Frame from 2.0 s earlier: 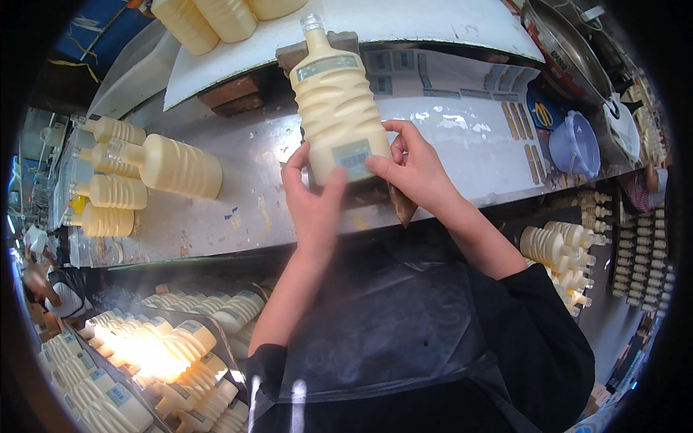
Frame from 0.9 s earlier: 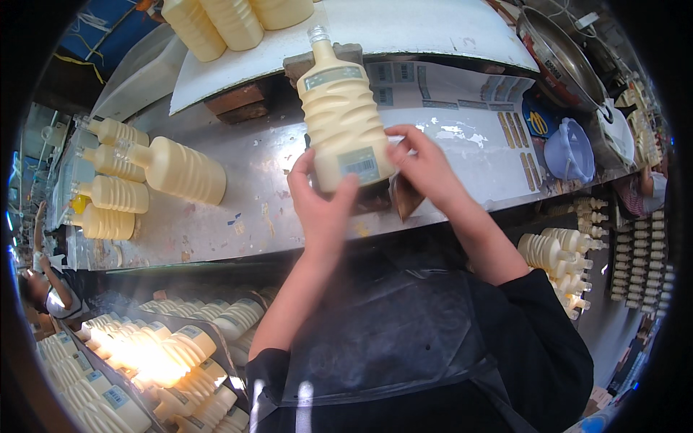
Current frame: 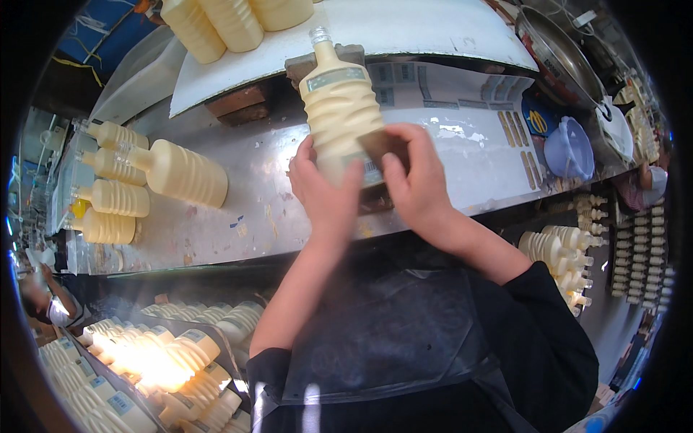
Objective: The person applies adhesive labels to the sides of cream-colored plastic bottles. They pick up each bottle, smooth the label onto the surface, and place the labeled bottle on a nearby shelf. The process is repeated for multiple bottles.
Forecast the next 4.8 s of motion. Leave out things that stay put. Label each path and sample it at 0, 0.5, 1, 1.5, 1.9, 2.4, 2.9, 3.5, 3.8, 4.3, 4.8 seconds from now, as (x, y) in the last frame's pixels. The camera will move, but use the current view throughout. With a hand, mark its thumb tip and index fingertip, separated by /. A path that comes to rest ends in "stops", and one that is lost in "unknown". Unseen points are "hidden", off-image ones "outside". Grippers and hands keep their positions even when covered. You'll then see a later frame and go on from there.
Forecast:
brown scraper card: (382, 148) (358, 210) (338, 191) (360, 171) (394, 167) (372, 165) (461, 198) (481, 211) (481, 219) (480, 235) (432, 202)
gold label strip: (506, 129) (506, 129) (506, 129) (506, 129) (506, 129) (506, 129) (506, 129) (497, 149) (487, 169) (467, 195) (385, 146)
left hand: (355, 164)/(306, 139) (341, 157)/(310, 139) (312, 157)/(313, 146) (315, 162)/(309, 146) (348, 168)/(307, 142) (343, 188)/(305, 151) (351, 180)/(338, 139) (344, 186)/(351, 144) (358, 186)/(354, 147) (423, 188)/(425, 159) (365, 139)/(366, 125)
right hand: (390, 155)/(389, 127) (389, 207)/(378, 205) (358, 216)/(335, 200) (368, 170)/(373, 149) (398, 157)/(407, 137) (382, 172)/(377, 156) (454, 156)/(447, 158) (491, 183)/(489, 163) (481, 211)/(479, 188) (469, 195)/(465, 193) (404, 147)/(389, 116)

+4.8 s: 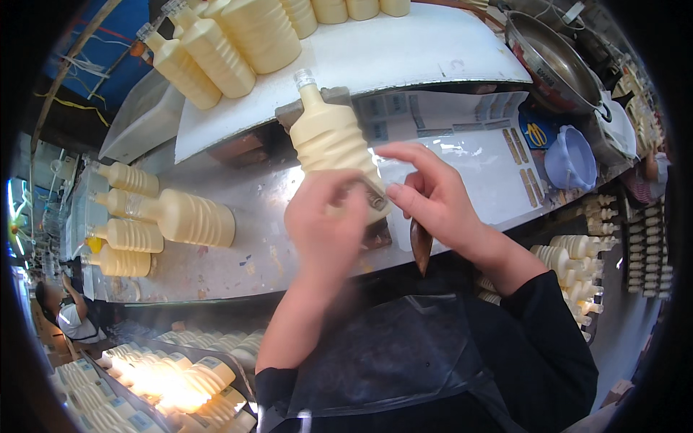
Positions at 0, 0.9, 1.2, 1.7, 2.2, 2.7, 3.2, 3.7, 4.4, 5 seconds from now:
brown scraper card: (421, 244) (383, 173) (380, 173) (379, 173) (378, 172) (380, 174) (377, 172) (380, 173) (382, 173) (380, 116)
gold label strip: (371, 195) (321, 128) (323, 129) (324, 133) (325, 134) (326, 137) stops
left hand: (354, 186)/(354, 173) (299, 139)/(283, 128) (300, 138)/(283, 128) (301, 140)/(282, 128) (314, 134)/(296, 121) (320, 130)/(300, 122) (321, 129)/(300, 122) (313, 127)/(300, 124) (313, 125)/(302, 124) (272, 137)/(300, 129)
right hand: (392, 193)/(377, 162) (348, 125)/(354, 131) (348, 124)/(355, 130) (348, 125)/(354, 131) (347, 125)/(353, 130) (345, 122)/(344, 122) (343, 118)/(343, 122) (342, 121)/(345, 123) (344, 123)/(346, 123) (388, 96)/(374, 93)

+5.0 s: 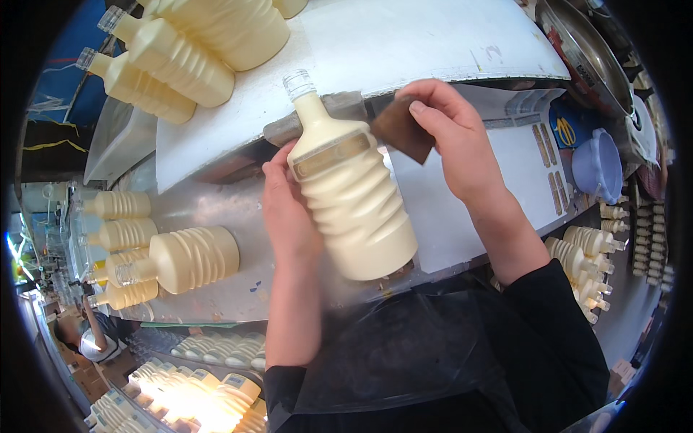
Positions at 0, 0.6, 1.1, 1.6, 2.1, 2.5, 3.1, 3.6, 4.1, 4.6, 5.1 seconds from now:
brown scraper card: (403, 130) (404, 183) (409, 187) (409, 204) (412, 218) (384, 205) (380, 206) (382, 205) (403, 194) (415, 211) (402, 205)
left hand: (264, 161)/(298, 141) (288, 153)/(305, 140) (285, 155)/(304, 140) (279, 160)/(302, 138) (271, 165)/(300, 138) (308, 155)/(307, 141) (301, 154)/(310, 143) (313, 165)/(302, 143) (341, 177)/(298, 147) (278, 160)/(321, 150) (285, 157)/(319, 150)
right hand: (413, 102)/(394, 96) (357, 122)/(348, 128) (362, 126)/(355, 126) (365, 148)/(373, 120) (367, 168)/(364, 115) (334, 153)/(350, 121) (331, 152)/(351, 121) (335, 151)/(351, 121) (361, 122)/(367, 114) (380, 145)/(350, 140) (354, 144)/(353, 139)

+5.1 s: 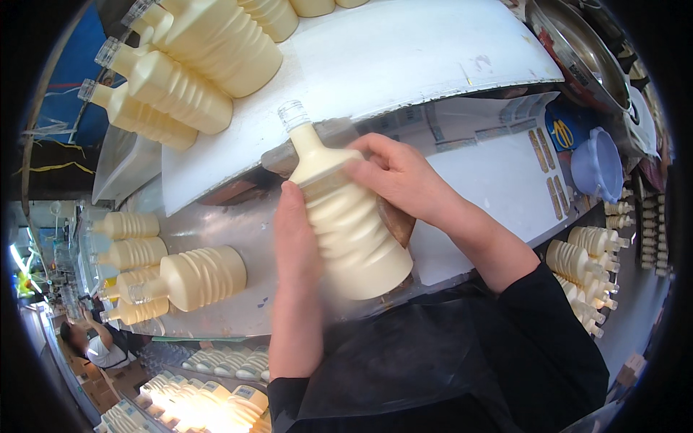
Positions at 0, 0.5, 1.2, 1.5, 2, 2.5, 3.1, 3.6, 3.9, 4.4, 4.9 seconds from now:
cream ribbed bottle: (344, 216) (345, 215) (350, 215) (350, 213) (348, 216) (347, 215) (353, 227) (355, 216) (353, 214) (350, 213) (347, 216)
brown scraper card: (397, 222) (399, 222) (403, 220) (393, 153) (346, 129) (355, 129) (288, 144) (308, 146) (312, 143) (316, 129) (357, 121)
left hand: (283, 181)/(316, 172) (284, 185)/(317, 175) (291, 182)/(319, 172) (264, 187)/(306, 172) (297, 183)/(303, 173) (325, 207)/(316, 175) (377, 207)/(319, 164) (374, 204)/(313, 172) (360, 204)/(315, 173) (299, 194)/(299, 173) (363, 228)/(296, 182)
right hand: (348, 166)/(348, 160) (348, 167)/(350, 159) (352, 161)/(351, 156) (389, 119)/(369, 114) (352, 121)/(349, 92) (366, 121)/(363, 93) (308, 153)/(295, 116) (320, 148)/(307, 106) (325, 136)/(312, 105) (332, 118)/(322, 81) (368, 123)/(364, 91)

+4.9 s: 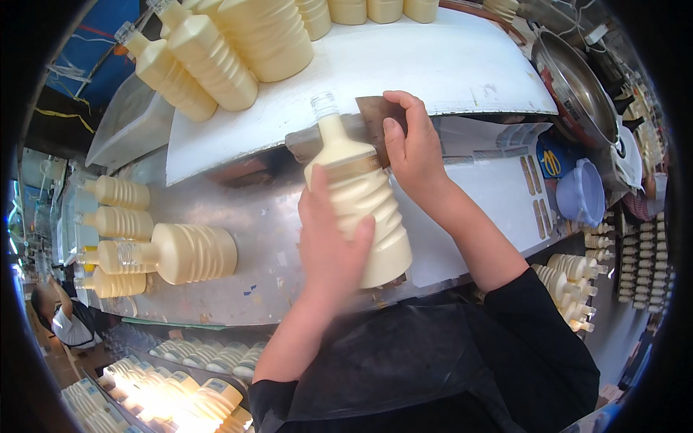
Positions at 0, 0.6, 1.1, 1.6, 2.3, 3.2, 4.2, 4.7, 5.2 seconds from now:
brown scraper card: (377, 121) (309, 122) (344, 125) (398, 125) (442, 162) (513, 168) hidden hidden (528, 169)
translucent grey label strip: hidden hidden hidden hidden hidden hidden hidden (499, 138) (521, 125)
left hand: (368, 220)/(313, 167) (375, 217)/(313, 179) (375, 220)/(307, 167) (354, 228)/(290, 180) (369, 233)/(298, 184) (350, 230)/(292, 182) (342, 228)/(291, 184) stops
right hand: (387, 124)/(388, 96) (322, 134)/(324, 111) (358, 126)/(354, 99) (410, 138)/(410, 114) (439, 135)/(444, 136) (513, 141)/(514, 136) (513, 138)/(511, 133) (511, 151)/(510, 149) (530, 129)/(532, 119)

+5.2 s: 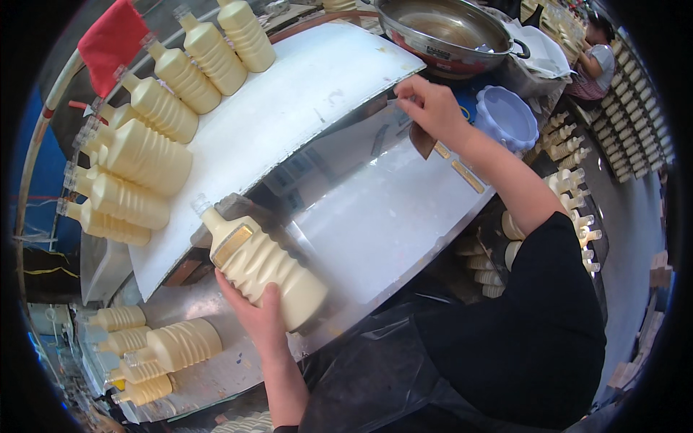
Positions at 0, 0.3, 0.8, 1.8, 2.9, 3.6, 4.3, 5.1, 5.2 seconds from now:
brown scraper card: (422, 140) (454, 70) (439, 129) (361, 322) (364, 301) (366, 299) (367, 295) (367, 301) (367, 301)
translucent grey label strip: (392, 104) (414, 47) (384, 109) (289, 309) (297, 292) stops
left hand: (268, 287)/(221, 268) (268, 288)/(221, 268) (267, 292)/(219, 271) (253, 314)/(247, 287) (279, 301)/(256, 285) unknown
right hand: (402, 102)/(399, 91) (433, 32)/(429, 31) (449, 32)/(453, 32) (304, 293)/(303, 297) (310, 279)/(304, 261) (312, 277)/(308, 259) (311, 273)/(305, 260) (313, 279)/(306, 261) (314, 273)/(307, 260)

